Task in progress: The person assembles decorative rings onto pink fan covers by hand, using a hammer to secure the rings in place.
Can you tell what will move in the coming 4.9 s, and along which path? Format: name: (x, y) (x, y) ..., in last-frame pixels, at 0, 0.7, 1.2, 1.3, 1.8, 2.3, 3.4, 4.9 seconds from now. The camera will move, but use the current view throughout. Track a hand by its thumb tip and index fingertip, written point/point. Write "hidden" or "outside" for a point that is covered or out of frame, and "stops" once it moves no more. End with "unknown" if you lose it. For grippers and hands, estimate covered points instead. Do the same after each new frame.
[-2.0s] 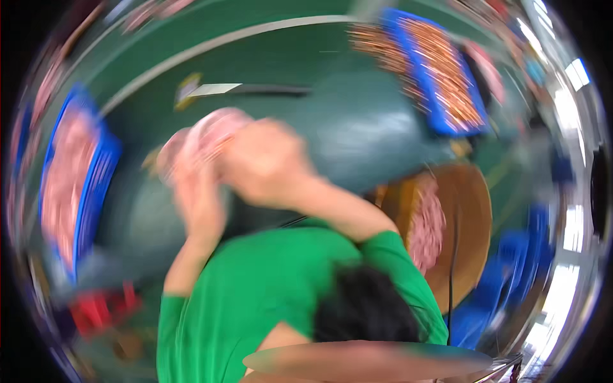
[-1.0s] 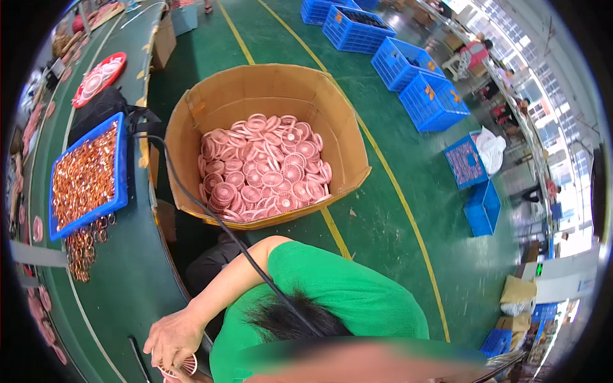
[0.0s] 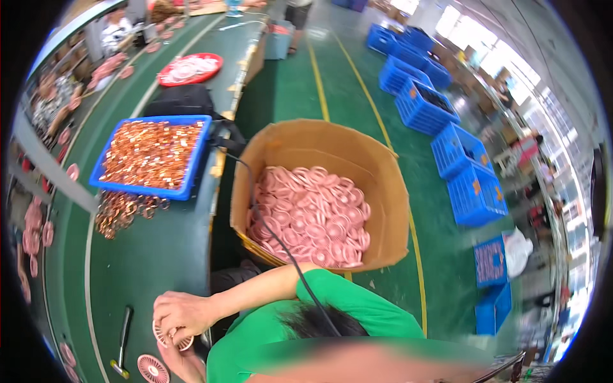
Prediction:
pink fan cover: (173, 332) (169, 357) (167, 345) (158, 338) (148, 337) stops
copper decorative ring: hidden hidden hidden hidden hidden (144, 255) outside hidden
left hand: (166, 335)/(162, 323) (179, 357)/(170, 351) (188, 349)/(173, 341) (182, 341)/(168, 329) outside unknown
right hand: (179, 345)/(172, 335) (172, 352)/(151, 348) (180, 331)/(160, 328) (140, 273)/(133, 265) (131, 220)/(133, 212) (136, 250)/(137, 250) outside (113, 292)/(104, 278)

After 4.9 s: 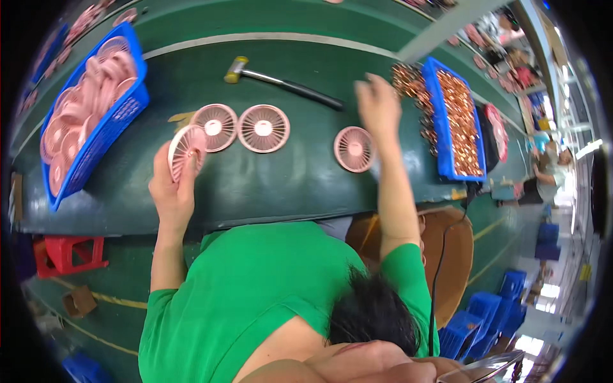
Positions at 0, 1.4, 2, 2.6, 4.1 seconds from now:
pink fan cover: (187, 153) (161, 146) stops
pink fan cover: hidden (265, 131) (290, 136) (304, 180) (287, 108)
copper decorative ring: hidden (327, 149) (296, 140) hidden hidden
copper decorative ring: hidden (385, 90) (385, 90) (385, 90) (377, 108)
left hand: (192, 156)/(178, 137) (233, 132)/(238, 125) (286, 156)/(277, 130) (306, 195)/(314, 169) (78, 96)/(57, 103)
right hand: (361, 87)/(370, 75) (320, 159)/(331, 155) (289, 147)/(300, 132) (317, 188)/(309, 147) (373, 117)/(375, 112)

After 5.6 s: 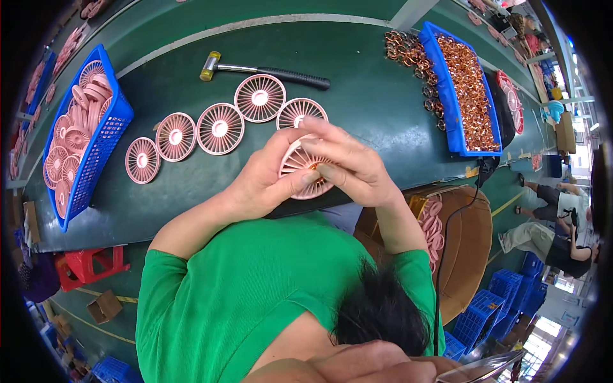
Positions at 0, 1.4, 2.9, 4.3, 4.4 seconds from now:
hammer with yellow head: (264, 72) (420, 123) (347, 154) (260, 139) (263, 132)
pink fan cover: (219, 128) (219, 128) (219, 128) (238, 124) (243, 118)
pink fan cover: (260, 98) (260, 98) (255, 97) (276, 101) (276, 101)
pink fan cover: (308, 169) (355, 117) (362, 112) stops
left hand: (312, 175)/(313, 137) (361, 140)/(365, 104) (290, 136)/(285, 66) (198, 150)/(181, 89) (193, 154)/(175, 94)
right hand: (319, 174)/(302, 147) (423, 148)/(415, 129) (367, 191)/(362, 166) (301, 158)/(291, 134) (303, 154)/(293, 130)

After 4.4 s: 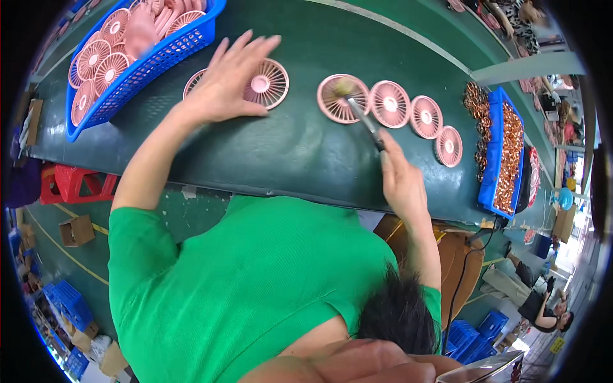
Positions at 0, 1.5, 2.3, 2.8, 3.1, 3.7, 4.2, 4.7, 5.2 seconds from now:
hammer with yellow head: (366, 123) (449, 130) outside (422, 87) stops
blue perforated basket: (142, 57) (142, 57) (142, 57) (142, 57) (142, 57) (142, 57) (162, 21) outside outside
pink fan cover: (262, 84) (285, 78) hidden hidden hidden hidden hidden hidden hidden
pink fan cover: (197, 87) (214, 99) hidden hidden hidden hidden hidden hidden hidden
heap of pink fan covers: (125, 46) (125, 46) (125, 46) (125, 46) (125, 46) (125, 46) (145, 20) outside (179, 73)
left hand: (267, 109)/(283, 41) (219, 119)/(218, 80) outside (349, 60)/(365, 34) (113, 64)/(100, 53) (150, 25)/outside (82, 64)/(83, 83) (100, 29)/(127, 13) (81, 50)/(100, 41)
right hand: (384, 156)/(383, 132) (436, 158)/(442, 158) (387, 13)/(398, 15) (467, 105)/(471, 109) (468, 101)/(470, 104) (404, 92)/(408, 88) outside/(242, 7) (299, 1)/outside (218, 7)/outside

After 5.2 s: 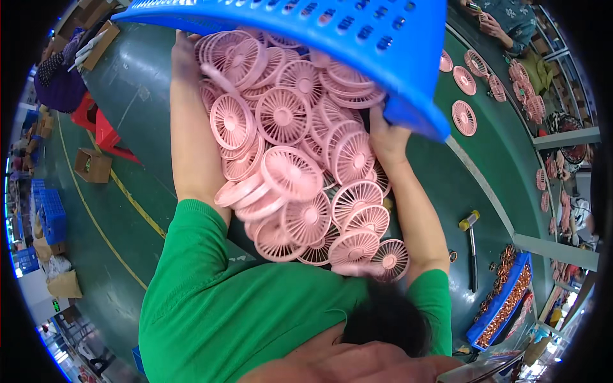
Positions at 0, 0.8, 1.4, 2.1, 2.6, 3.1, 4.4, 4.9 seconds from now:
blue perforated basket: (326, 43) (455, 79) outside (425, 364) stops
pink fan cover: (389, 260) (389, 260) (389, 260) (389, 260) (389, 260) (378, 244) (443, 283) (440, 272)
copper decorative ring: hidden hidden hidden hidden (447, 266) hidden (448, 316) (450, 296)
left hand: (181, 24)/(206, 26) (267, 31)/(265, 15) (281, 31)/(281, 29) (271, 255)/(308, 235) (328, 237)/(321, 210) (390, 278)/(403, 256) (445, 287)/(448, 275) (437, 298)/(443, 281)
right hand: (364, 103)/(403, 69) (465, 117)/(469, 113) (504, 379)/(519, 373) (491, 260)/(495, 259) (457, 260)/(454, 263) (455, 271)/(457, 272) (441, 315)/(449, 322) (443, 299)/(448, 302)

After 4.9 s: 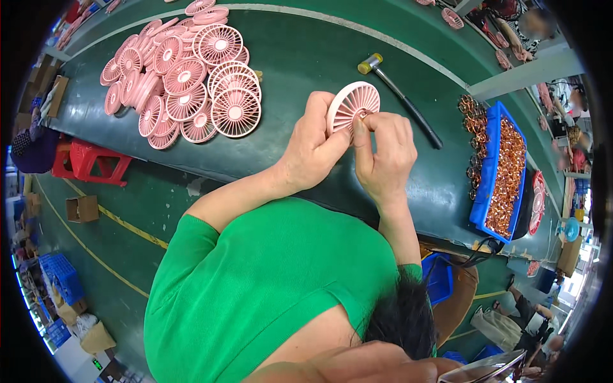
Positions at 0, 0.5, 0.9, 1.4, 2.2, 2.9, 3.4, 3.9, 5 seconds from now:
pink fan cover: (353, 111) (364, 118) (356, 122) (367, 122) (340, 105) (326, 157) (356, 138) (384, 122) (384, 122)
copper decorative ring: (362, 115) (372, 119) (370, 124) (373, 125) (341, 95) hidden hidden hidden hidden
left hand: (345, 124)/(343, 104) (360, 137)/(352, 111) (349, 129)/(348, 101) (363, 138)/(360, 105) (331, 103)/(335, 77) (299, 145)/(317, 122) outside outside outside
right hand: (355, 124)/(365, 123) (364, 123)/(369, 125) (363, 134)/(370, 129) (368, 130)/(373, 135) (337, 106)/(345, 104) (306, 153)/(302, 129) (383, 111)/(382, 95) (453, 134)/(458, 133) (456, 120)/(459, 125)

